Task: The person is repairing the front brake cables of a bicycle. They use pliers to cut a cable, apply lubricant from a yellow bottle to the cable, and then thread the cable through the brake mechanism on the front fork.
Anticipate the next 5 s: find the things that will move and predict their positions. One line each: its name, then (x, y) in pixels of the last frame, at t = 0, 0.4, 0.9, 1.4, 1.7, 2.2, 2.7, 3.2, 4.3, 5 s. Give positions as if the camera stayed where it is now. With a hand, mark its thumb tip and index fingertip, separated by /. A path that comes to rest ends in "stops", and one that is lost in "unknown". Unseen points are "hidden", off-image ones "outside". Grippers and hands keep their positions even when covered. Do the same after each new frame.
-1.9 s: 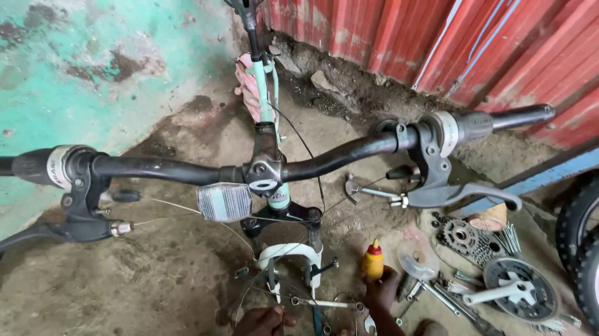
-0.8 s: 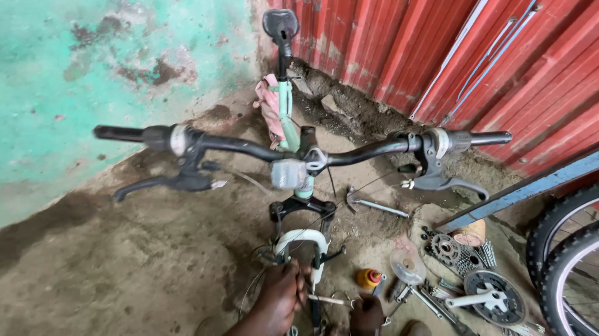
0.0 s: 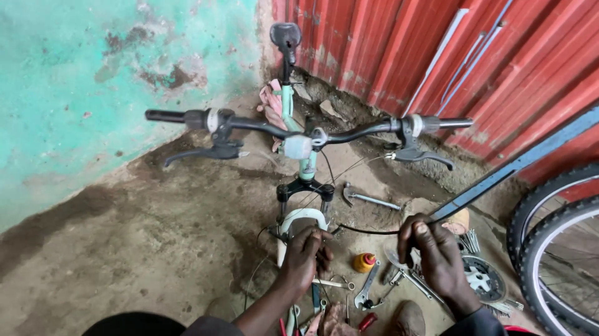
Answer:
black brake cable housing: (412, 231) (475, 203) (490, 198) (494, 195) (494, 187) (484, 181) (497, 178) (500, 182) (491, 195) (474, 203)
thin steel brake wire: (337, 177) (337, 177) (361, 163) (360, 163) (354, 166) (368, 164) (371, 167) (367, 170) (330, 202) (327, 194)
left hand: (316, 236)/(329, 237) (354, 218)/(339, 219) (356, 164)/(349, 163) (350, 168)/(350, 164) (342, 179)/(349, 175) (364, 176)/(366, 160) (359, 173)/(368, 159) (355, 177)/(358, 166) (295, 243)/(303, 229) (286, 263)/(291, 248)
right hand: (419, 227)/(403, 241) (460, 203)/(442, 215) (470, 195)/(450, 205) (471, 194)/(451, 202) (484, 184)/(459, 190) (477, 176)/(454, 178) (489, 176)/(462, 176) (493, 177)/(465, 180) (486, 190)/(461, 193) (455, 198)/(433, 203)

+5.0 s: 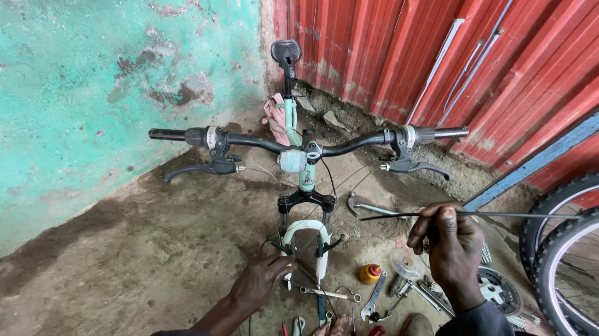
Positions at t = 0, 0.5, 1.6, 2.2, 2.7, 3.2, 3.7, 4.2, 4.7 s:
black brake cable housing: (466, 214) (443, 216) (387, 250) (317, 275) (300, 270) (306, 283) (317, 295) (327, 307) (337, 318)
dirty pink rag: (335, 328) (335, 328) (335, 328) (335, 328) outside (316, 324) (302, 303) (335, 276) (348, 280)
thin steel brake wire: (328, 203) (334, 187) (338, 185) stops
left hand: (287, 272)/(292, 257) (292, 277)/(275, 286) (330, 258)/(339, 237) (280, 243)/(302, 229) (277, 239)/(297, 230) (304, 262)/(315, 249) (311, 310)/(321, 299) (326, 304)/(324, 309) (322, 314)/(319, 316)
right hand: (447, 209)/(426, 213) (417, 214)/(397, 221) (381, 248)/(368, 252) (337, 300)/(326, 306) outside (353, 320)/(341, 317) (326, 271)/(320, 263) (332, 265)/(327, 265) (365, 256)/(347, 257)

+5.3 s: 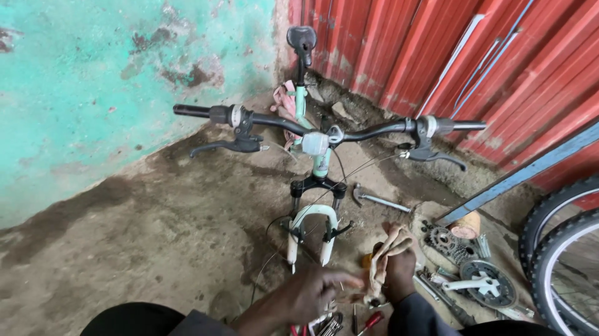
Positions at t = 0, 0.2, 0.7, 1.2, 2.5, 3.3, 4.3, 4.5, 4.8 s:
black brake cable housing: (315, 274) (303, 261) (290, 249) (339, 222) (281, 236) (271, 223) (310, 230) stops
dirty pink rag: (385, 257) (345, 306) (331, 334) stops
thin steel brake wire: (349, 175) (349, 175) (349, 175) (349, 175) (349, 175) (350, 175) (358, 189) stops
left hand: (331, 288)/(350, 285) (292, 232)/(311, 237) (298, 218)/(312, 217) (292, 229)/(300, 215) (268, 204)/(280, 205) (260, 199)/(272, 193) (312, 229)/(316, 241) stops
right hand: (384, 243)/(387, 242) (352, 276)/(357, 290) (294, 289)/(297, 288) (327, 241)/(319, 244) (292, 257)/(291, 254) (314, 287)/(316, 285) (352, 235)/(360, 242) stops

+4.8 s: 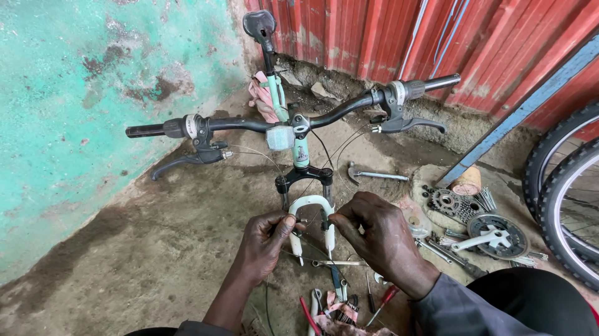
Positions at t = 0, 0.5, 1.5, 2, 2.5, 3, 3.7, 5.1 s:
black brake cable housing: (294, 220) (296, 222) (230, 227) (231, 233) (239, 247) (241, 242) (230, 237) (238, 227)
left hand: (294, 220)/(303, 231) (298, 221)/(296, 231) (297, 232)/(304, 226) (302, 237)/(309, 230) (299, 239)/(311, 230) (302, 238)/(310, 231) (296, 231)/(301, 226) (285, 219)/(288, 216)
right hand: (333, 221)/(342, 224) (332, 221)/(346, 227) (330, 227)/(341, 233) (324, 235)/(320, 230) (324, 235)/(323, 232) (322, 234)/(325, 232) (330, 231)/(333, 221) (337, 217)/(341, 218)

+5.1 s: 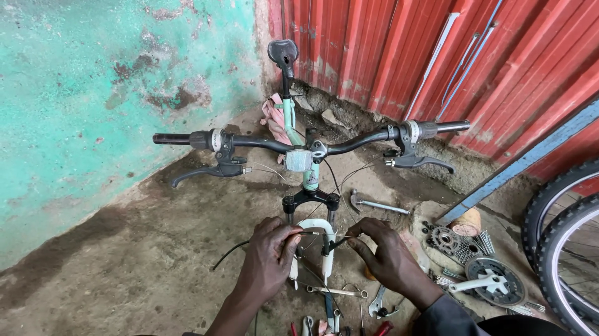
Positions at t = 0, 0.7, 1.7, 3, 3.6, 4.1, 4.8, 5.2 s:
black brake cable housing: (251, 242) (256, 241) (263, 242) (266, 239) (265, 234) (266, 237) (261, 221) (301, 205)
thin steel brake wire: (341, 191) (359, 188) (357, 190) (359, 184) (365, 185) (374, 186) (369, 184) (353, 186)
left hand: (297, 239)/(300, 236) (301, 241)/(302, 239) (309, 248)/(307, 249) (314, 243)/(314, 245) (310, 233)/(311, 231) (314, 241)/(318, 240) (310, 221)/(311, 219) (310, 210)/(311, 210)
right hand: (348, 242)/(351, 244) (362, 238)/(363, 239) (352, 248)/(354, 251) (347, 245)/(351, 248) (357, 230)/(357, 228) (341, 242)/(342, 238) (334, 221)/(333, 214) (349, 201)/(347, 196)

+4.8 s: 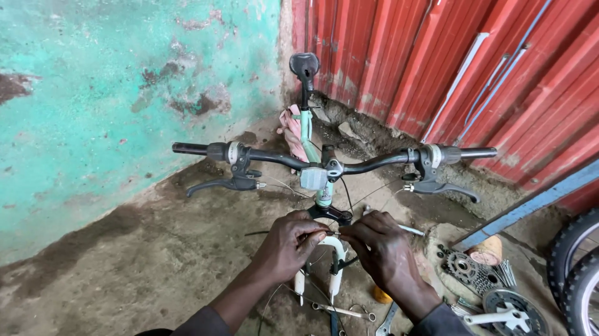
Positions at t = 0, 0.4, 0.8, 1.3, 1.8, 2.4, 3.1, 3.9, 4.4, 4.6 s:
black brake cable housing: (271, 232) (313, 218) (311, 218) (263, 227) (267, 235) (265, 223) (319, 229) (337, 274) (335, 287) (337, 267)
thin steel brake wire: (387, 203) (369, 204) (369, 194) (365, 200) (363, 201) (365, 201) (371, 197) (366, 199) (355, 196) (370, 191)
left hand: (323, 236)/(324, 234) (322, 225)/(324, 224) (323, 224)/(324, 222) (319, 232)/(320, 229) (326, 223)/(330, 218) (329, 224)/(337, 217) (335, 231)/(341, 223) (340, 218)/(345, 215) (337, 258)/(343, 260) (339, 239)/(347, 236)
right hand: (348, 239)/(346, 231) (365, 219)/(363, 213) (360, 218)/(359, 210) (359, 219)/(360, 216) (358, 218)/(361, 219) (358, 217)/(363, 218) (378, 231)/(374, 220) outside unknown

